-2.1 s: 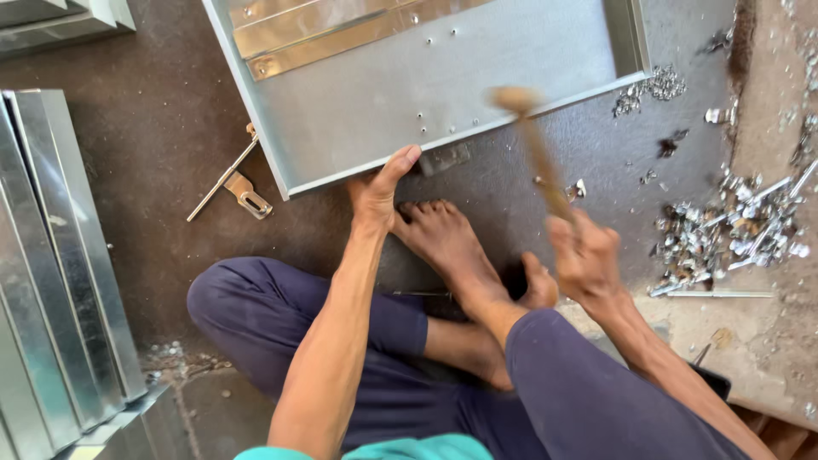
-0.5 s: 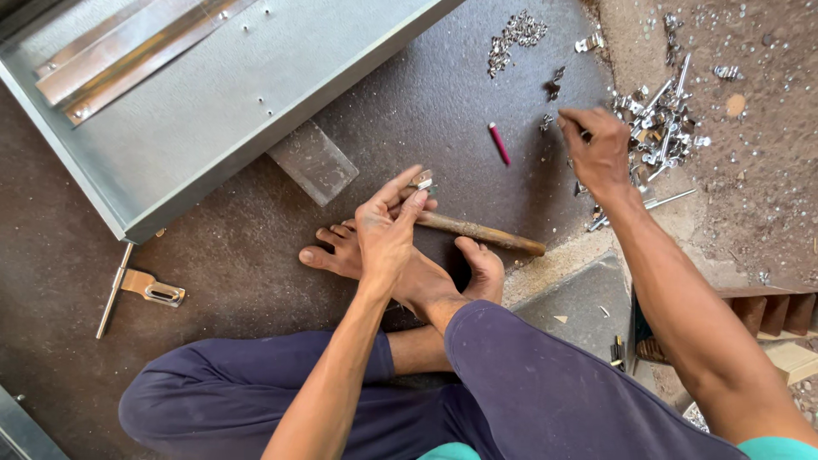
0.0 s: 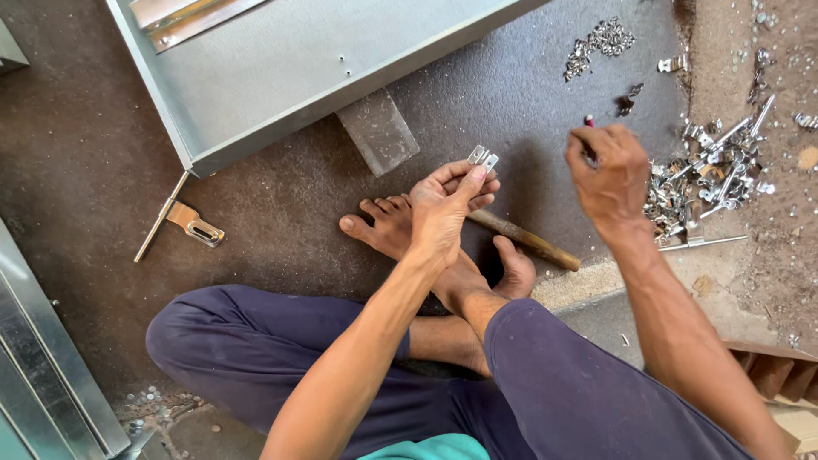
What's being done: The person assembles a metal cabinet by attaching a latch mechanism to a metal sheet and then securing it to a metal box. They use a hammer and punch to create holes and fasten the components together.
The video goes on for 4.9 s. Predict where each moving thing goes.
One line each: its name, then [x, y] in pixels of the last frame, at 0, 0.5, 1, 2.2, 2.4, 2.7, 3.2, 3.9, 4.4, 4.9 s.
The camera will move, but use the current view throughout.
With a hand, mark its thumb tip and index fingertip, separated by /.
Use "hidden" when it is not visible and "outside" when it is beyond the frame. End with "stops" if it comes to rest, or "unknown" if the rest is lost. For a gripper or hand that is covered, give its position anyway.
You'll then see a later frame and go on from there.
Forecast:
shallow metal door panel with shiny rib: [307, 32] [307, 32] [307, 32] outside outside outside outside [341, 52] [344, 109] [345, 110]
wooden-handled hammer: [511, 233] [511, 233] [511, 233] [511, 233] [511, 233] [511, 233] [511, 233] [511, 233] [511, 233] [450, 252]
small silver latch bracket: [483, 158] [479, 157] [464, 202] [299, 18] outside outside outside hidden hidden hidden
left hand: [481, 170]/[482, 164] [481, 171]/[483, 164] [454, 206]/[459, 195] outside outside outside outside [322, 174]/[341, 163] [369, 227]/[375, 221] [373, 222]/[364, 196]
right hand: [574, 138]/[578, 138] [503, 171]/[501, 158] [481, 204]/[473, 192] [337, 47]/[335, 20] outside outside outside [388, 142]/[389, 136] [445, 186]/[477, 151] [513, 274]/[522, 253]

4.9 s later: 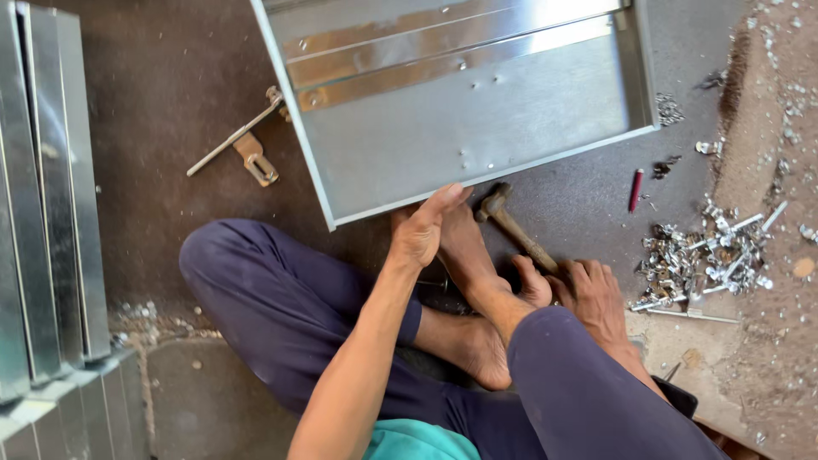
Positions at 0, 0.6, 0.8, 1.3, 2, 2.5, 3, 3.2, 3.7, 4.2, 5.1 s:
shallow metal door panel with shiny rib: [460, 83] [475, 90] [471, 95] [482, 87] [509, 68] [504, 32] [508, 39] [486, 44] [502, 46] [502, 67] outside
wooden-handled hammer: [521, 236] [538, 201] [520, 196] [630, 261] [645, 247] [645, 247] [645, 247] [645, 247] [545, 193] [557, 197] [597, 204]
left hand: [457, 191]/[451, 166] [456, 190]/[455, 174] [453, 190]/[446, 169] [451, 189]/[439, 165] [467, 137]/[469, 139] [457, 111]/[459, 117] [383, 62]/[349, 74] [388, 110]/[359, 104] [393, 109]/[359, 93] [391, 114]/[359, 99] [521, 59]/outside
right hand: [556, 279]/[569, 262] [546, 252]/[543, 260] [535, 244]/[538, 251] [567, 253]/[567, 245] [481, 167]/[492, 151] [496, 155]/[512, 106] [503, 141]/[508, 116] [549, 223]/[581, 183] [549, 249]/[547, 240] [533, 240]/[537, 245] [576, 234]/[597, 210]

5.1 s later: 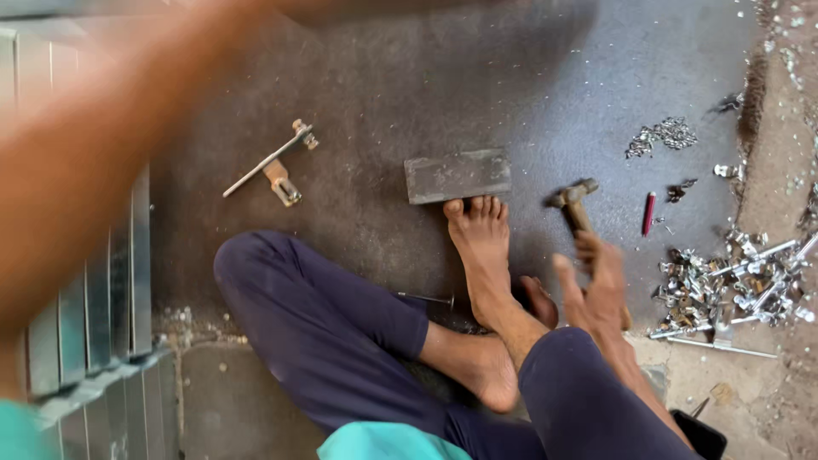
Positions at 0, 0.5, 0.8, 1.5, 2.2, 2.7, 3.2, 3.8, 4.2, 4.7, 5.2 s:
shallow metal door panel with shiny rib: [435, 10] [447, 110] [469, 144] stops
wooden-handled hammer: [588, 236] [603, 263] [610, 278] stops
sliding bolt latch with hasp: [271, 162] [271, 162] [322, 147] [450, 60] [473, 80] [407, 75] [370, 68] [372, 70] [378, 71] [367, 78] [363, 86]
small silver latch bracket: hidden [367, 135] [398, 166] [398, 166] [398, 166] [398, 166] hidden hidden hidden hidden hidden
left hand: [478, 101]/[464, 54] [350, 140]/[345, 153] [336, 142]/[330, 129] [463, 123]/[465, 114] [539, 145]/[539, 136] [478, 115]/[478, 107] [422, 108]/[420, 98] [428, 106]/[421, 103] [428, 109]/[422, 105] stops
right hand: [567, 265]/[589, 243] [578, 251]/[567, 249] [661, 151]/[670, 140] [641, 145]/[647, 142] [654, 146]/[658, 154] [588, 107]/[588, 109] [435, 78]/[437, 79] [432, 89]/[433, 87] [435, 91]/[431, 87] [437, 102]/[437, 96] [433, 114]/[456, 84]

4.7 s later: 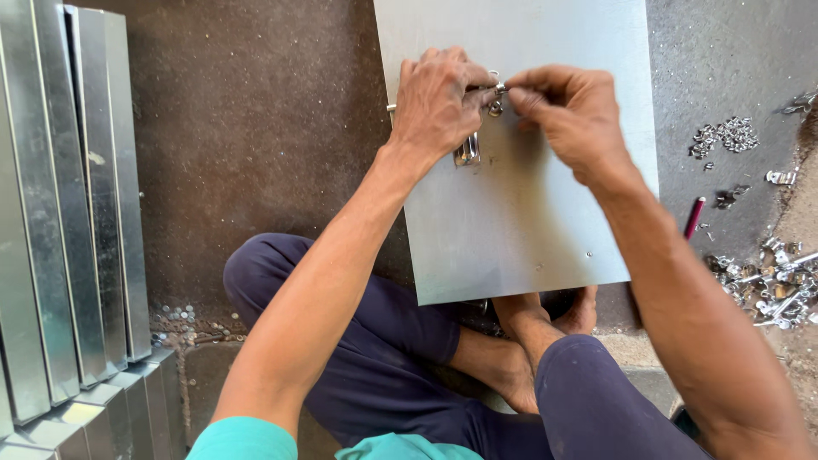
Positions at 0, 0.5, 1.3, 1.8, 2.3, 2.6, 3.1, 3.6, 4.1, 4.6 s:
shallow metal door panel with shiny rib: [521, 134] [521, 134] [562, 104] [624, 19] [535, 63] [510, 26] outside hidden hidden hidden
wooden-handled hammer: [659, 303] [659, 303] [659, 303] [659, 303] [659, 303] [659, 303] [659, 303] [668, 275] [596, 194] [587, 184]
sliding bolt latch with hasp: [470, 100] [463, 103] [604, 94] [685, 251] [614, 262] [575, 180] [535, 128] hidden hidden hidden
left hand: [491, 93]/[492, 84] [488, 93]/[492, 84] [527, 248]/[499, 88] [563, 188]/[628, 158] [483, 137]/[504, 120] [458, 98]/[490, 77] [445, 38]/[477, 19] unknown
right hand: [515, 89]/[513, 77] [504, 103]/[539, 60] [591, 91]/[572, 40] [678, 102]/[626, 60] [631, 137]/[597, 125] [558, 180]/[568, 131] [542, 73]/[570, 58] [673, 326]/[687, 322] [615, 276]/[607, 279] [623, 258]/[621, 276]

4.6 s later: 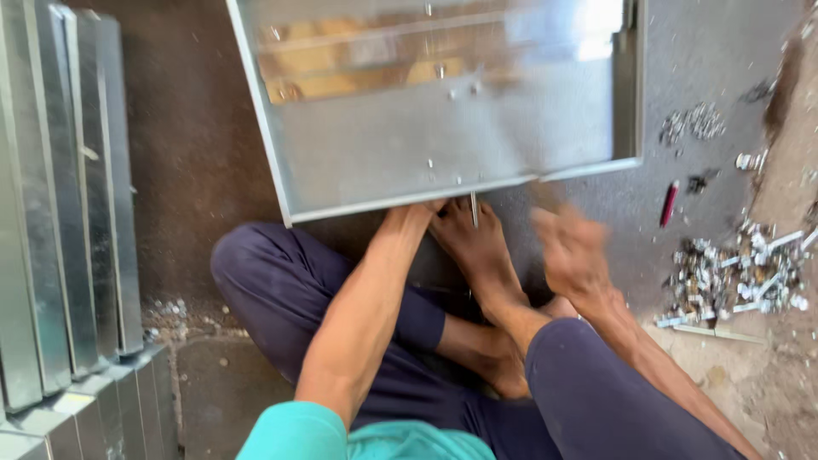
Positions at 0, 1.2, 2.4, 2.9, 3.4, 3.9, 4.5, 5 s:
shallow metal door panel with shiny rib: hidden [501, 67] [505, 51] outside outside outside outside outside
wooden-handled hammer: [530, 153] [645, 109] [579, 178] [595, 189] [592, 196] [559, 173] stops
sliding bolt latch with hasp: hidden [513, 218] [541, 234] [541, 234] outside hidden hidden hidden
right hand: [569, 219]/[571, 239] [591, 198]/[617, 190] [590, 228]/[580, 246] [593, 254]/[583, 260] [476, 212]/[454, 193] [464, 37]/[477, 19] outside [430, 202]/[408, 169]

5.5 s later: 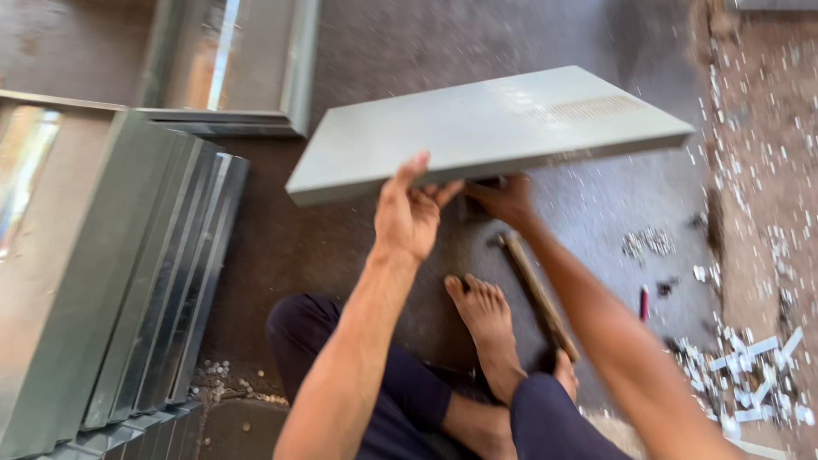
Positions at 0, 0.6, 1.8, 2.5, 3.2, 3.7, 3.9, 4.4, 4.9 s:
shallow metal door panel with scuffed band: [479, 128] [450, 193] [437, 183] stops
wooden-handled hammer: [537, 294] [537, 294] [537, 294] [621, 386] [648, 371] [638, 406] stops
small silver latch bracket: hidden hidden hidden hidden [594, 309] [587, 311] [582, 316] [589, 326] [584, 327]
slotted metal hasp plate: hidden hidden hidden hidden hidden hidden hidden [647, 349] [655, 376]
left hand: [414, 159]/[421, 159] [402, 248]/[396, 237] [625, 364]/[627, 343] [580, 310]/[585, 301] [589, 319]/[589, 301] [593, 315]/[597, 308] [603, 321]/[600, 320] [608, 309]/[605, 318] [607, 315]/[601, 325]
right hand: [472, 185]/[485, 164] [513, 258]/[521, 247] [652, 367]/[654, 361] [614, 408]/[611, 398] [629, 398]/[626, 389] [697, 401]/[709, 402] [687, 387]/[699, 385] [638, 327]/[641, 327] [708, 341]/[705, 340]

